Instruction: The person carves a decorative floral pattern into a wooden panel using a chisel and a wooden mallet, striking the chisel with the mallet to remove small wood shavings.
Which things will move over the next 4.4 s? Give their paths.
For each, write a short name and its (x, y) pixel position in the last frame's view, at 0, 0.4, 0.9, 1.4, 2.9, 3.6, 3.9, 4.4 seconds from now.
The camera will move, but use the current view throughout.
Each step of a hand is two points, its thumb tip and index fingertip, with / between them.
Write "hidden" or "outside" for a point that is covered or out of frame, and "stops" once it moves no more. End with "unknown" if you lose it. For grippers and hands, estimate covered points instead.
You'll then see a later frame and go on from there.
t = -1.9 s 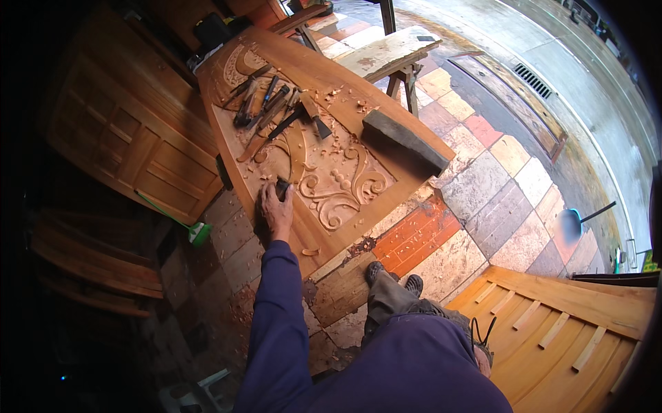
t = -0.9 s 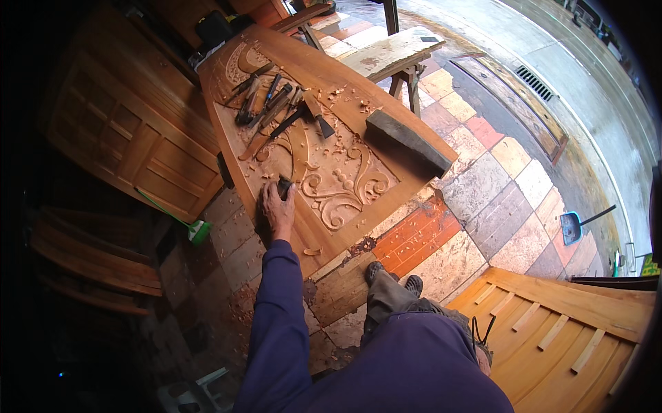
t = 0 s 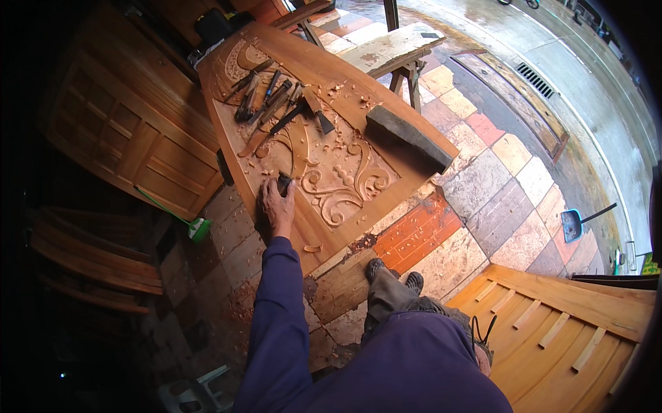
dark wooden block mallet: (409, 137) (409, 137) (409, 137) (409, 137) (409, 137) (405, 138) (408, 133) (482, 189)
chisel with dark-banded wooden handle: (314, 105) (314, 105) (314, 105) (314, 105) (303, 111) (327, 117) (356, 120) (401, 136)
chisel with thick brown handle and dark blade: (281, 189) (281, 189) (281, 190) hidden (304, 109) stops

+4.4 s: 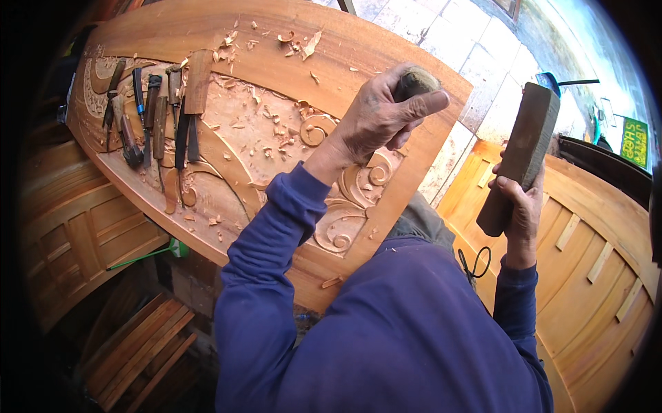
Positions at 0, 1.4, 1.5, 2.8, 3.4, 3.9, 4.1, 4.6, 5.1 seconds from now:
dark wooden block mallet: (520, 157) (495, 64) (504, 64) (392, 60) (424, 8) (351, 63) outside (323, 76) (289, 31)
chisel with dark-banded wooden handle: (398, 108) (392, 114) (392, 114) (352, 117) (343, 119) (334, 131) (338, 126) (327, 144) (319, 146)
left hand: (447, 101)/(431, 105) (439, 107)/(432, 103) (442, 105)/(435, 101) (388, 87)/(385, 86) (372, 85)/(368, 84) (357, 91)/(351, 96) (358, 85)/(350, 94) (342, 98)/(336, 101) (322, 101)/(316, 105)
right hand: (505, 177)/(520, 147) (469, 101)/(475, 58) (481, 74)/(499, 50) (430, 86)/(392, 42) (396, 27)/outside (400, 75)/(344, 48) (376, 20)/outside (373, 74)/(313, 61) (335, 47)/(280, 18)

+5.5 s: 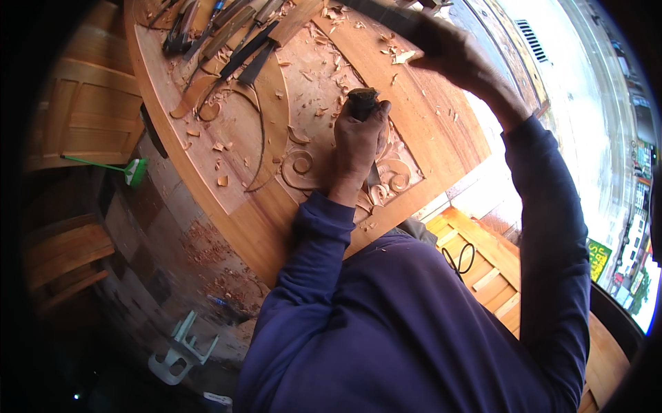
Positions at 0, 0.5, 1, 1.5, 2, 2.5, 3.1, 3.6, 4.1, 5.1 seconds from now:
dark wooden block mallet: (393, 19) (376, 37) (346, 91) (379, 32) (389, 80) (431, 91) (440, 105) (459, 123) stops
chisel with dark-banded wooden handle: (367, 139) (360, 143) (351, 152) (363, 150) (376, 147) (365, 182) (356, 238) (397, 246) (435, 247) (367, 231)
left hand: (387, 104)/(380, 101) (379, 109)/(370, 107) (365, 117)/(357, 122) (382, 117)/(372, 120) (403, 127)/(392, 123) (401, 180)/(392, 167) (376, 231)/(337, 211) (435, 246)/(424, 233) (401, 257)/(423, 236) (394, 256)/(382, 251)
right hand: (412, 60)/(404, 18) (399, 77)/(379, 43) (392, 95)/(349, 68) (397, 72)/(383, 25) (423, 116)/(390, 77) (449, 131)/(441, 85) (448, 136)/(449, 99) (450, 230)/(425, 204) (436, 267)/(433, 245) (380, 254)/(360, 259)

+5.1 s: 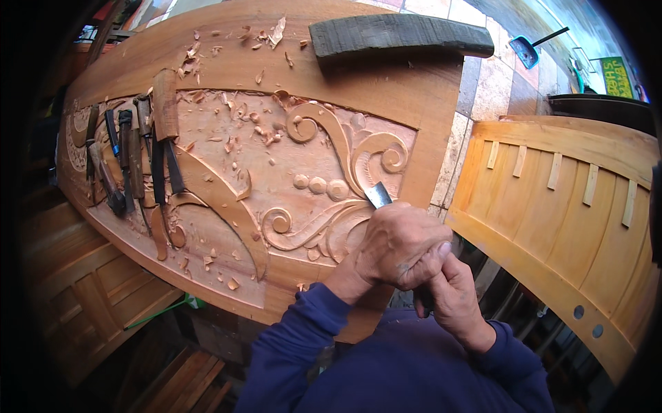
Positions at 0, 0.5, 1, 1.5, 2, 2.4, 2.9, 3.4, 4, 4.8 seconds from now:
chisel with dark-banded wooden handle: (398, 237) (399, 234) (388, 219) (385, 231) (376, 222) (379, 230) (378, 204) (375, 220) (471, 240) (371, 328)
left hand: (447, 249)/(432, 247) (443, 248)/(429, 243) (425, 241)/(415, 239) (432, 259)/(410, 247) (415, 234)/(396, 240) (421, 256)/(402, 250) (409, 221)/(395, 230) (413, 239)/(398, 241) (434, 272)/(461, 231) (417, 314)/(382, 287)
right hand: (430, 255)/(413, 271) (426, 254)/(407, 264) (402, 256)/(394, 253) (410, 260)/(389, 267) (386, 258)/(379, 243) (399, 261)/(381, 251) (382, 244)/(384, 221) (388, 255)/(374, 241) (465, 259)/(482, 234) (525, 412)/(504, 387)

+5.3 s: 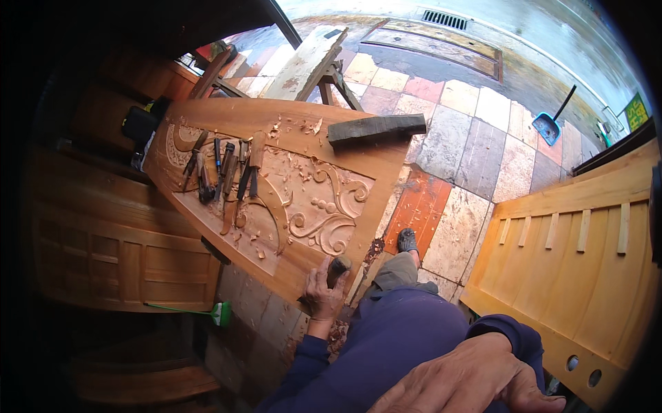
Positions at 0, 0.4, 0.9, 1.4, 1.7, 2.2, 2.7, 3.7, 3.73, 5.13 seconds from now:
dark wooden block mallet: (376, 129) (376, 129) (376, 129) (376, 129) (376, 129) (364, 134) (361, 139) (334, 92) (334, 90) (297, 274)
chisel with dark-banded wooden handle: (329, 279) (333, 286) (329, 281) (321, 280) (321, 289) (375, 208) (362, 214) (344, 245) (346, 246) (334, 233)
left hand: (348, 273)/(327, 257) (348, 280)/(327, 263) (341, 273)/(318, 262) (330, 274)/(305, 267) (330, 280)/(312, 282) (386, 207)/(361, 195) (369, 208)/(359, 216) (341, 241)/(332, 261) (341, 242)/(333, 262) (332, 226)/(327, 249)
right hand: (568, 377)/outside (510, 159)/(325, 245) (417, 85)/(379, 133) (489, 33)/(501, 52) (397, 124)/(385, 149) (390, 145)/(366, 116) (386, 140)/(360, 121) (376, 118)/(360, 109) (373, 118)/(356, 111) (284, 252)/(282, 272)

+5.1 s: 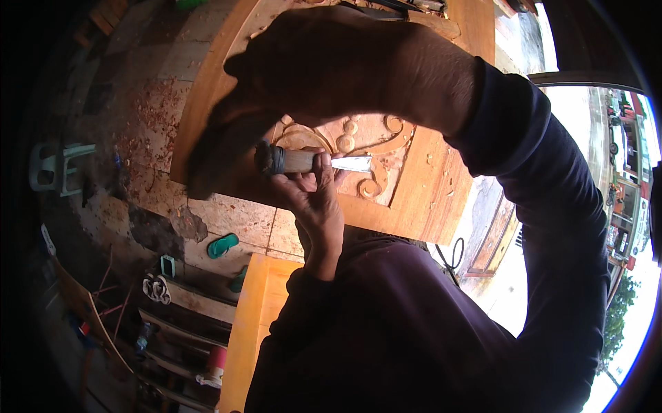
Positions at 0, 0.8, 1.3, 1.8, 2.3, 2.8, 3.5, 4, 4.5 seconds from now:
dark wooden block mallet: (230, 139) (217, 58) (297, 73) (299, 2) (342, 66) (355, 60) (386, 67) (478, 55) (445, 100)
chisel with dark-banded wooden handle: (312, 161) (323, 143) (333, 133) (341, 127) (356, 125) (362, 121) (384, 124) (404, 124) (421, 136)
left hand: (324, 158)/(286, 150) (332, 141)/(299, 128) (346, 131)/(318, 111) (350, 128)/(329, 107) (368, 130)/(350, 105) (385, 102)/(372, 85) (413, 101)/(403, 90) (435, 114)/(427, 106) (453, 139)/(445, 133)
right hand: (267, 103)/(229, 106) (300, 54)/(240, 52) (344, 51)/(290, 46) (352, 37)/(299, 6) (395, 60)/(346, 26) (406, 77)/(379, 43) (429, 91)/(418, 53) (464, 85)/(469, 58) (462, 131)/(478, 89)

